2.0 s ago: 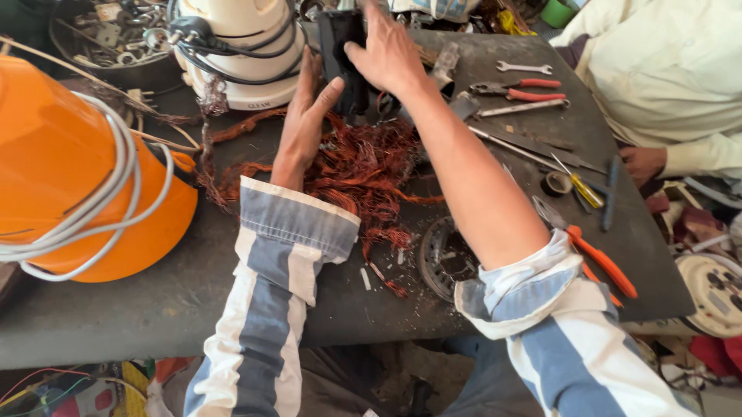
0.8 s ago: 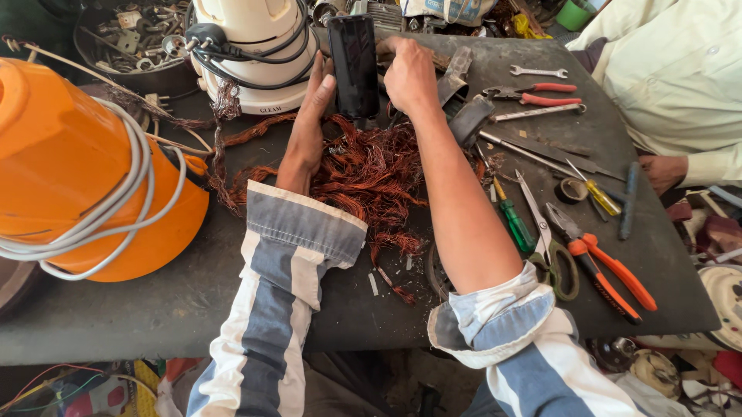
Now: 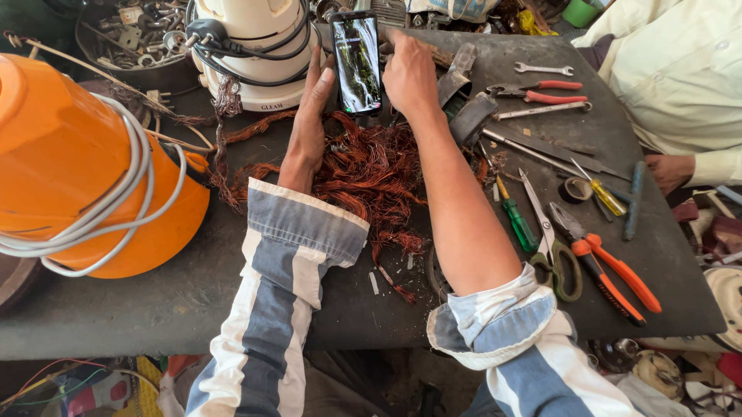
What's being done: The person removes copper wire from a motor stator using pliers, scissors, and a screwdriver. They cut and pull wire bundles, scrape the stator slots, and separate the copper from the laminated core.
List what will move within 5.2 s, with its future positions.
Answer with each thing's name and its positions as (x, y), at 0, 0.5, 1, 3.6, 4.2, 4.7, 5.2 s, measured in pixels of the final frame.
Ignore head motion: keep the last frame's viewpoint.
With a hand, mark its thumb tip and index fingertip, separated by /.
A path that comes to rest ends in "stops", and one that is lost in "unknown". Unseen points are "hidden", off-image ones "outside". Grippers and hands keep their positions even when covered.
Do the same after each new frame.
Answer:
round slotted motor stator: (437, 271) (437, 271) (437, 271) (437, 271) (548, 328) (560, 360) (564, 379)

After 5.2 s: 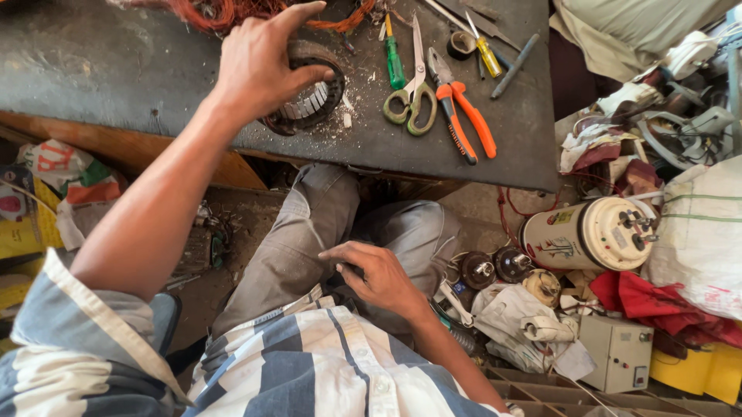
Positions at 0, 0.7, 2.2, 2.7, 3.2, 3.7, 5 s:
round slotted motor stator: (304, 89) (302, 90) (282, 74) (275, 64) (287, 71) (299, 94) (300, 84)
green-handled screwdriver: (391, 45) (391, 45) (365, 187) (346, 174) (346, 180) (360, 193) (359, 195)
left hand: (329, 76)/(317, 1) (323, 70)/(303, 44) (315, 53)/(290, 9) (306, 40)/(291, 15) (325, 61)/(301, 16) (333, 84)/(307, 46) (330, 84)/(310, 30)
right hand: (341, 268)/(324, 255) (417, 149)/(411, 130) (374, 206)/(374, 181) (369, 192)/(355, 171) (361, 196)/(351, 176) (373, 207)/(362, 187) (365, 212)/(361, 184)

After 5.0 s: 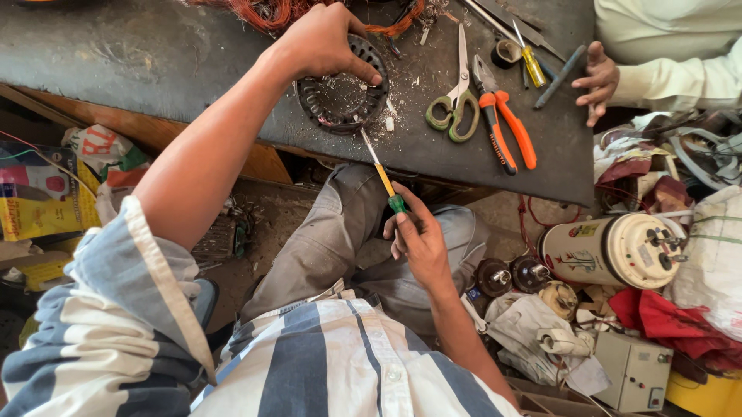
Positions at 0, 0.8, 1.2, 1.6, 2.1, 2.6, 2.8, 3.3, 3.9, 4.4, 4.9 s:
round slotted motor stator: (342, 85) (350, 93) (349, 93) (350, 92) (353, 99) (365, 113) (367, 114) (359, 105) (369, 115) (351, 92) (352, 91)
green-handled screwdriver: (393, 197) (401, 222) (394, 219) (378, 212) (365, 199) (365, 189) (365, 194) (386, 187) (389, 173) (441, 189) (453, 77)
left hand: (372, 86)/(355, 32) (384, 89)/(360, 32) (381, 89)/(359, 32) (381, 91)/(368, 34) (384, 96)/(370, 45) (389, 110)/(375, 69) (391, 112)/(378, 71) (387, 102)/(378, 52) (389, 115)/(383, 70) (384, 94)/(372, 38) (385, 91)/(373, 38)
right hand: (399, 215)/(395, 186) (405, 235)/(401, 209) (400, 232)/(396, 207) (380, 224)/(379, 199) (369, 213)/(367, 185) (372, 209)/(366, 166) (372, 216)/(368, 169) (400, 203)/(396, 157) (412, 191)/(392, 140) (446, 224)/(432, 194) (440, 111)/(432, 83)

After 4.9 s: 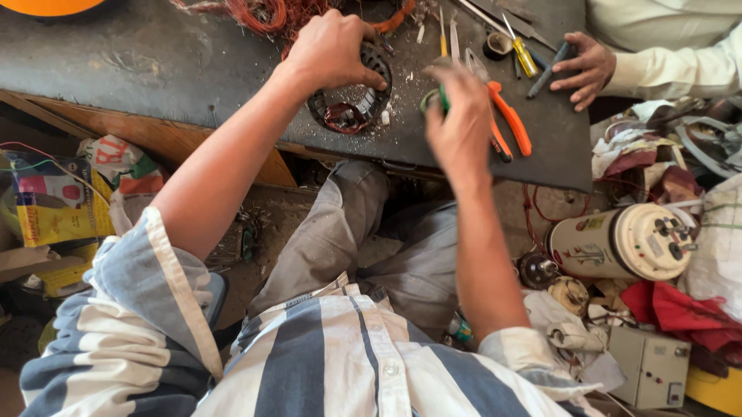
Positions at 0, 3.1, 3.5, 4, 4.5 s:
green-handled screwdriver: (445, 70) (434, 49) stops
left hand: (381, 88)/(368, 38) (375, 97)/(361, 22) (338, 132)/(363, 13) (340, 135)/(364, 16) (345, 143)/(381, 37)
right hand: (434, 103)/(425, 76) (379, 238)/(382, 222) (381, 237)/(383, 222) (389, 232)/(390, 214) (388, 198)/(387, 177)

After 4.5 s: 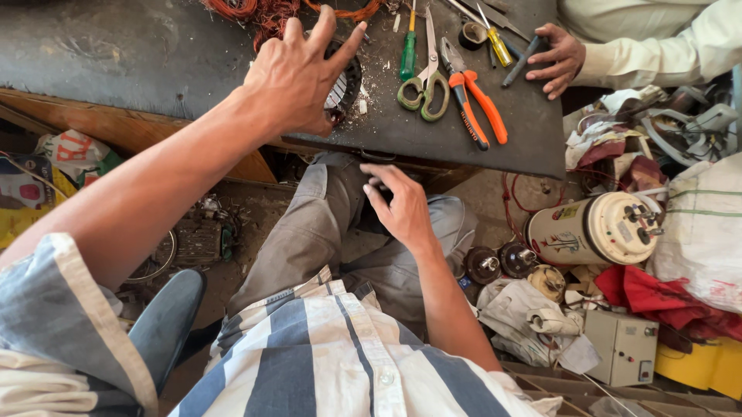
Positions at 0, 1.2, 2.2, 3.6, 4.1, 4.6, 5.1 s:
scissors with olive-green handles: (431, 67) (431, 67) (431, 67) (431, 67) (432, 67) (442, 107) (431, 155)
left hand: (323, 133)/(357, 23) (315, 125)/(351, 21) (309, 120)/(353, 24) (317, 120)/(340, 20) (321, 110)/(352, 16) (373, 68)/(385, 21) (364, 52)/(381, 14)
right hand: (368, 189)/(366, 167) (323, 117)/(326, 104) (327, 114)/(326, 97) (323, 122)/(320, 92) (410, 102)/(413, 78) (429, 143)/(447, 112) (427, 207)/(431, 163)

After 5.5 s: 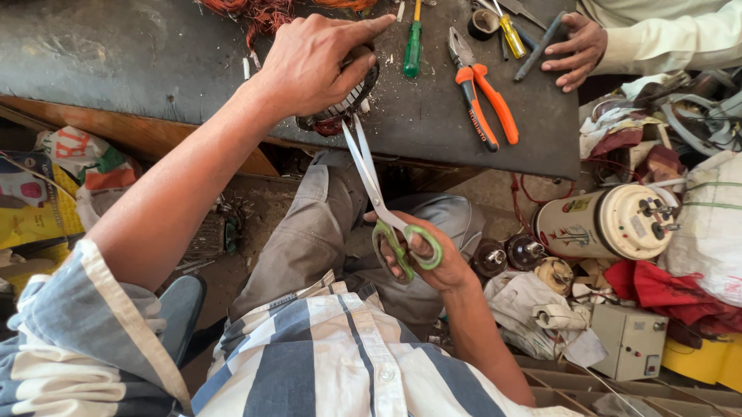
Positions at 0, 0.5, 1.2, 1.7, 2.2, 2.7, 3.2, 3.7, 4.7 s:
scissors with olive-green handles: (380, 211) (382, 213) (345, 165) (350, 168) (350, 160) (346, 155) (345, 157) (346, 154) (352, 162)
left hand: (366, 55)/(388, 10) (364, 65)/(388, 13) (361, 59)/(380, 10) (349, 54)/(366, 4) (351, 60)/(368, 5) (344, 63)/(361, 3) (338, 58)/(355, 1) (336, 56)/(352, 1) (344, 70)/(362, 6)
right hand: (419, 238)/(371, 218) (422, 232)/(370, 220) (352, 188)/(328, 169) (346, 198)/(336, 169) (350, 180)/(333, 162) (362, 173)/(331, 166) (358, 178)/(331, 166) (354, 174)/(332, 165) (344, 193)/(351, 158)

